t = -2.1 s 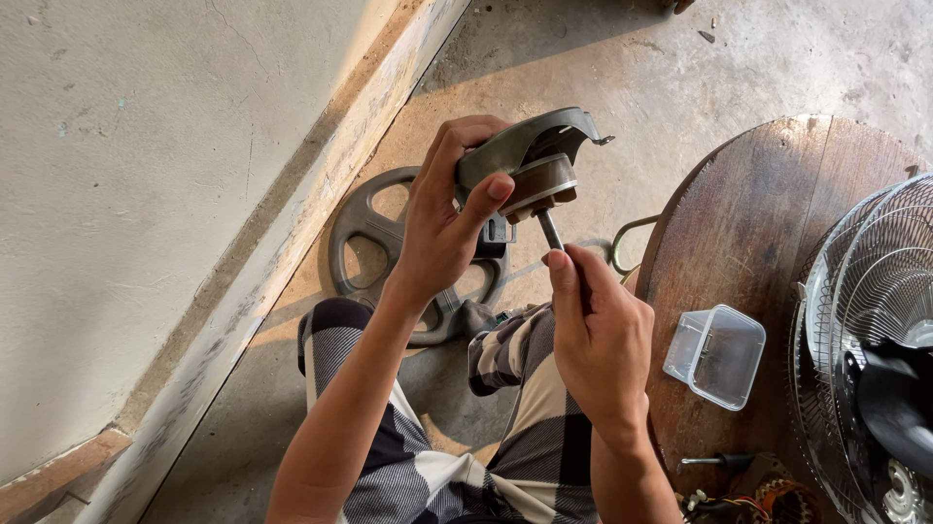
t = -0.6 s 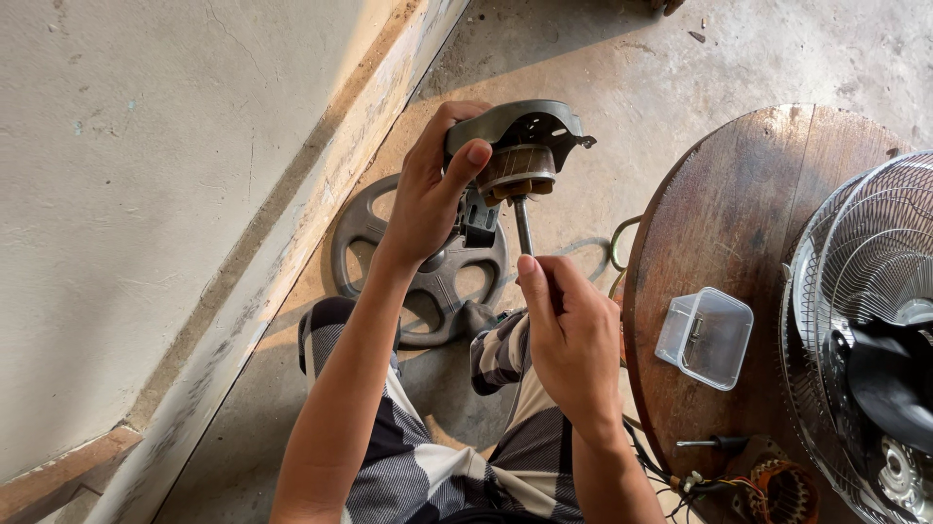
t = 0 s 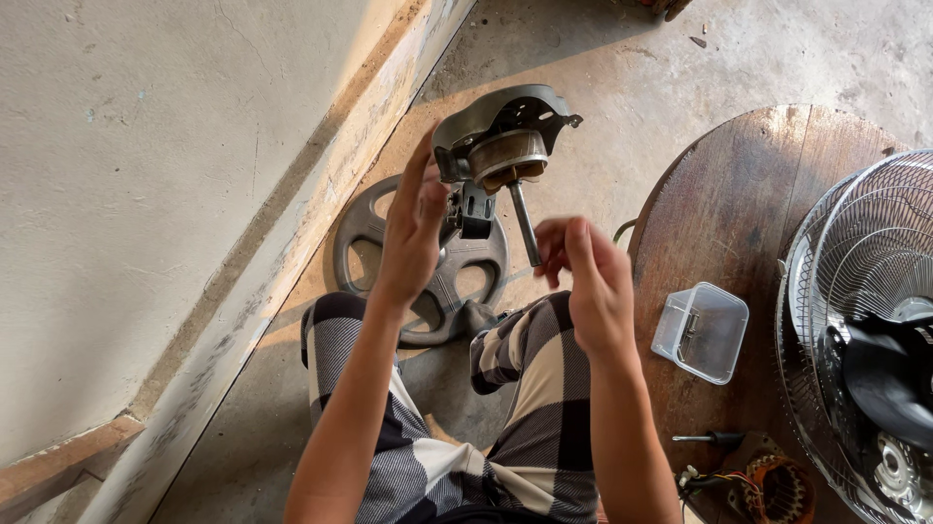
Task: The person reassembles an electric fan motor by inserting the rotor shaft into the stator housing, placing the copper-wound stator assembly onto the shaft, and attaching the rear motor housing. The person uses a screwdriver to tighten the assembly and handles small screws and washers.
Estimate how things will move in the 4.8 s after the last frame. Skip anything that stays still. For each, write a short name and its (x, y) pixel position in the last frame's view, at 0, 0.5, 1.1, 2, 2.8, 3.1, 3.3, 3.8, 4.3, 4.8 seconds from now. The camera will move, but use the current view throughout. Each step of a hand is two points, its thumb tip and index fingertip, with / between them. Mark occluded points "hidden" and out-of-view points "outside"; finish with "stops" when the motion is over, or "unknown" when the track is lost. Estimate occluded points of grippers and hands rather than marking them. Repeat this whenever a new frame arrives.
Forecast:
left hand: (440, 190)/(433, 136) (475, 211)/(465, 194) (485, 214)/(468, 194) (477, 213)/(466, 186) (477, 204)/(475, 203) (460, 186)/(447, 189) (438, 122)/(443, 86) (452, 103)/(484, 117) (447, 104)/(469, 135) (444, 104)/(470, 131)
right hand: (577, 226)/(534, 236) (542, 158)/(560, 110) (538, 147)/(547, 124) (541, 149)/(550, 118) (505, 261)/(510, 268) (511, 264)/(509, 271) (517, 260)/(509, 285) (530, 254)/(507, 295) (518, 257)/(513, 288) (532, 254)/(506, 280)

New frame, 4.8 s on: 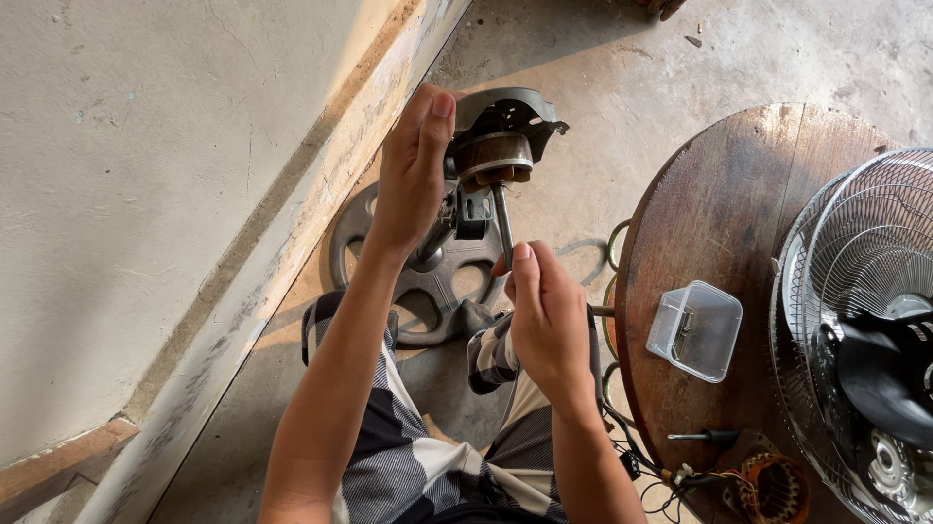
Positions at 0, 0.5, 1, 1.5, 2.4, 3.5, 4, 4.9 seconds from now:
left hand: (436, 103)/(464, 130) (435, 102)/(469, 122) (439, 102)/(475, 116) (426, 128)/(445, 92) (467, 184)/(418, 119) stops
right hand: (526, 253)/(500, 280) (516, 248)/(501, 288) (515, 251)/(508, 273) (508, 254)/(514, 262) (520, 245)/(498, 276) (507, 259)/(510, 269) (520, 251)/(504, 284) (513, 252)/(507, 269)

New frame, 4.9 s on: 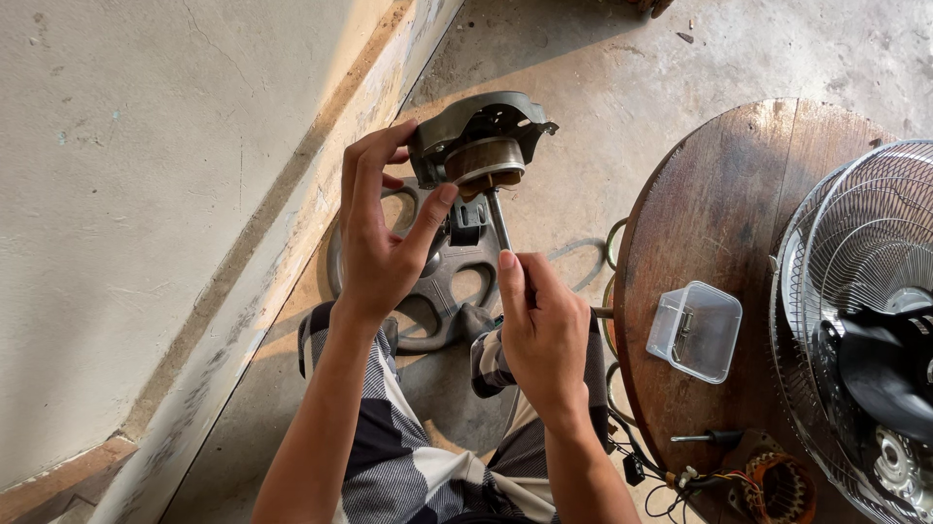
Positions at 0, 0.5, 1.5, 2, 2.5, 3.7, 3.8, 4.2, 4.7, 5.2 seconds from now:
metal rotor with shaft: (485, 167) (479, 168) (481, 170) (478, 166) (481, 164) (504, 205) stops
dark grey fan motor housing: (480, 124) (476, 124) (476, 126) (471, 123) (473, 116) (432, 107) stops
copper-wound stator with wires: (777, 488) (777, 488) (777, 488) (777, 488) (777, 488) (777, 488) (777, 488) (777, 488) (788, 513) (765, 492)
left hand: (453, 191)/(412, 130) (455, 187)/(410, 120) (464, 185)/(422, 116) (456, 182)/(421, 116) (447, 189)/(408, 114) (687, 471)/(674, 390) (724, 499)/(718, 420) outside/(792, 496) outside/(781, 482) (767, 486)/(759, 450)
right hand: (506, 260)/(502, 277) (498, 269)/(493, 300) (517, 182)/(553, 115) (515, 176)/(553, 113) (524, 174)/(555, 112) (728, 463)/(742, 406) (754, 485)/(766, 429) outside/(843, 520) outside (785, 513)/(788, 501)

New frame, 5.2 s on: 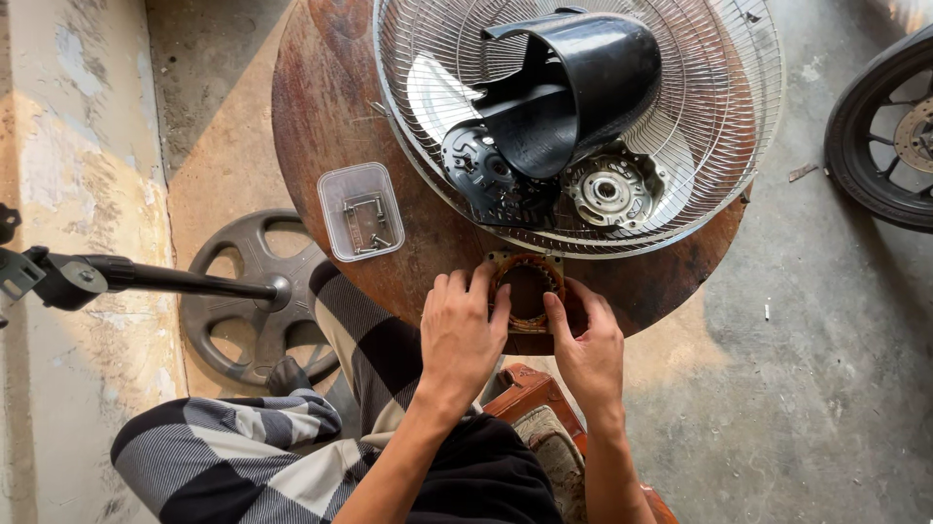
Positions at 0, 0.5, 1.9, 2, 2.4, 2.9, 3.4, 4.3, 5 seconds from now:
copper-wound stator with wires: (526, 291) (524, 294) (540, 276) (539, 274) (538, 290) (538, 290) (538, 290) (532, 285) (461, 320)
left hand: (505, 289)/(488, 264) (502, 298)/(492, 269) (438, 266)/(423, 246) (437, 269)/(423, 251) (434, 285)/(422, 271) (425, 294)/(412, 278) (447, 312)/(432, 293) (520, 300)/(487, 271) (439, 354)/(401, 301)
right hand: (549, 296)/(567, 280) (550, 299)/(563, 280) (483, 285)/(480, 265) (478, 288)/(475, 266) (461, 285)/(459, 259) (463, 298)/(459, 270) (530, 327)/(535, 297) (561, 309)/(561, 293) (479, 358)/(495, 303)

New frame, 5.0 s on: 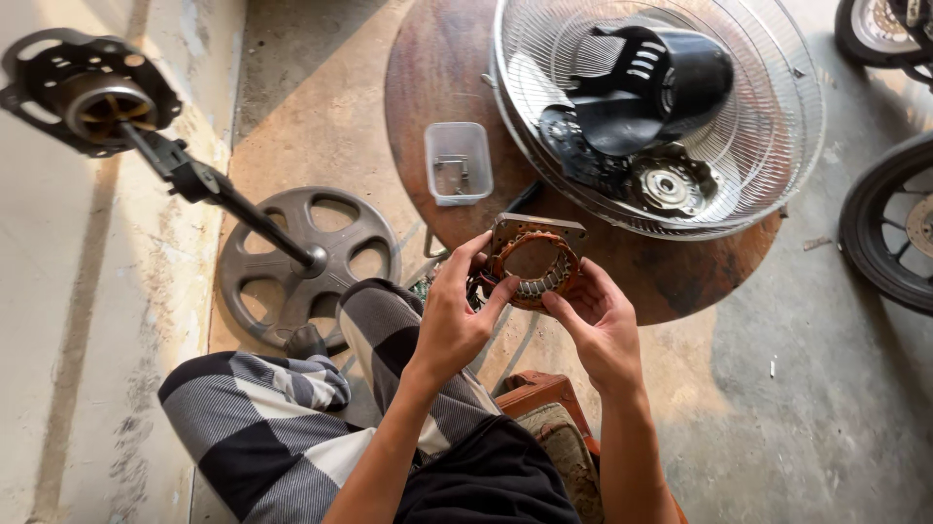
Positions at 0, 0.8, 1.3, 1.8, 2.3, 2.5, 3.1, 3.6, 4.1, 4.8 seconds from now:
copper-wound stator with wires: (535, 261) (342, 232) (145, 216) (85, 211) (320, 266) (413, 274) (483, 280) (459, 267) (452, 258) (452, 257)
black-handled screwdriver: (520, 201) (520, 201) (520, 201) (520, 201) (520, 201) (520, 201) (567, 262) (516, 217) (495, 194) (506, 192)
left hand: (515, 283)/(488, 232) (307, 271)/(252, 209) (105, 275)/outside (49, 272)/outside (287, 259)/(274, 236) (385, 268)/(375, 240) (462, 271)/(450, 244) (440, 258)/(428, 237) (433, 249)/(422, 230) (434, 248)/(425, 228)
right hand: (545, 297)/(562, 256) (371, 269)/(384, 202) (206, 262)/(203, 175) (154, 254)/(147, 166) (355, 299)/(369, 244) (468, 304)/(478, 267) (549, 289)/(565, 262) (512, 241)/(521, 217) (492, 221)/(501, 193) (516, 226)/(516, 205)

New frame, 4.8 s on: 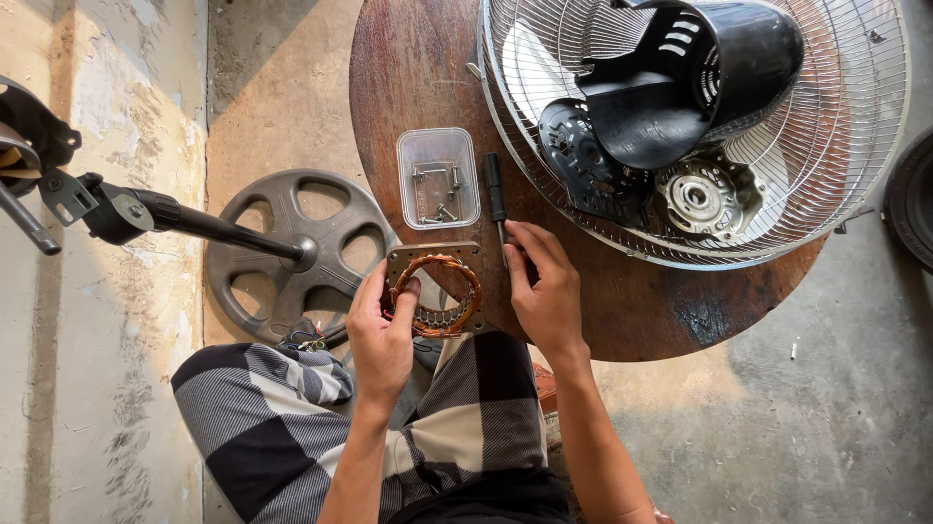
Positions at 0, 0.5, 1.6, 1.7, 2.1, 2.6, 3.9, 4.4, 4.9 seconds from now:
copper-wound stator with wires: (434, 290) (436, 290) (443, 290) (445, 290) (447, 288) (447, 288) (252, 356) (114, 333) (56, 266)
left hand: (413, 282)/(402, 256) (416, 281)/(403, 256) (422, 281)/(409, 255) (424, 282)/(410, 255) (426, 282)/(415, 254) (427, 282)/(413, 252) (205, 371)/(189, 335) (68, 374)/(11, 321) (33, 320)/outside
right hand: (508, 248)/(509, 222) (506, 251)/(510, 224) (512, 258)/(513, 233) (515, 259)/(514, 235) (514, 262)/(518, 237) (523, 268)/(527, 244) (302, 362)/(300, 295) (188, 329)/(158, 253) (116, 254)/(66, 191)

